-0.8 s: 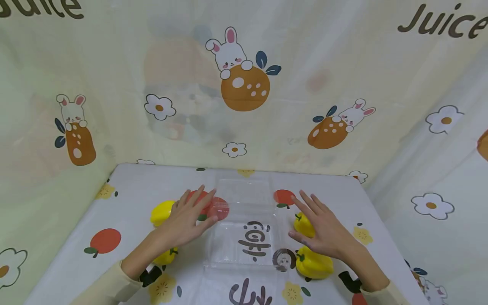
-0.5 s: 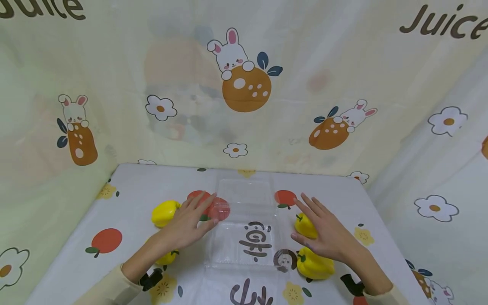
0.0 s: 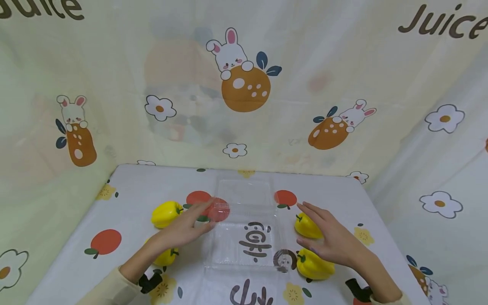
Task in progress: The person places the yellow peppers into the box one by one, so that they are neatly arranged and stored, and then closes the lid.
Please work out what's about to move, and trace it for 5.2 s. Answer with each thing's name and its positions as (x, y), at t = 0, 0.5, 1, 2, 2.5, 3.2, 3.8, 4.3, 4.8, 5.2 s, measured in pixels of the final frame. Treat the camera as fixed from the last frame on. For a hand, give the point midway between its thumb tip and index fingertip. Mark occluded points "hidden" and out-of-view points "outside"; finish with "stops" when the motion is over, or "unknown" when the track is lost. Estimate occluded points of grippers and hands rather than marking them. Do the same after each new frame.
right hand: (303, 221) (308, 231) (310, 238) (312, 251) (313, 252) (317, 253) (318, 253) (317, 251) (317, 249) (315, 246)

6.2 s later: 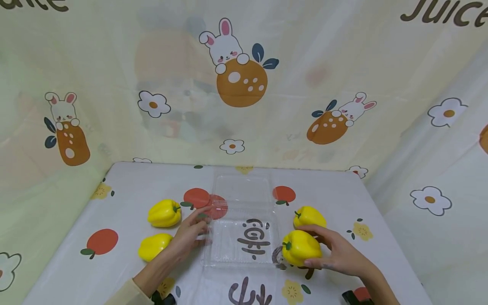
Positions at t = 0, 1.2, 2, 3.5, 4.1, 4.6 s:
yellow bell pepper: (302, 249) (283, 244) (274, 240) (264, 245) (264, 248) (263, 249)
right hand: (305, 240) (287, 237) (278, 233) (266, 239) stops

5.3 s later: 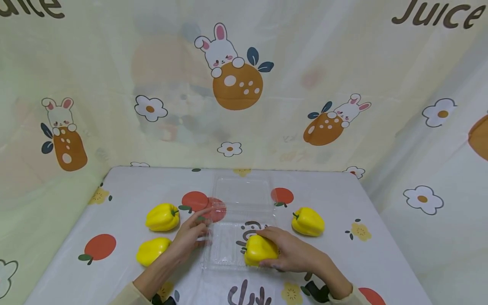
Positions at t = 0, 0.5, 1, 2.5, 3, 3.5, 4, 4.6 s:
right hand: (264, 245) (262, 243) (270, 234) (315, 208) (311, 211) stops

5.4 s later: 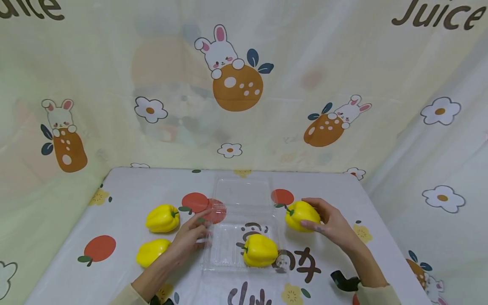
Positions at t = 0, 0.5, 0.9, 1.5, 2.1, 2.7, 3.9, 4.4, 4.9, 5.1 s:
yellow bell pepper: (303, 217) (295, 218) (288, 218) (279, 217) (269, 219) (265, 219) (261, 220) stops
right hand: (307, 209) (299, 211) (292, 211) (283, 210) (274, 212) (270, 212) (267, 217) stops

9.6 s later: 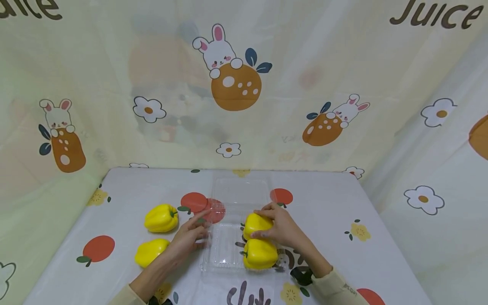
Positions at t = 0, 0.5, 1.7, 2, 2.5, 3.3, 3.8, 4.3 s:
right hand: (260, 221) (260, 220) (265, 218) (265, 219) (270, 216) (284, 216) (286, 222) (285, 227)

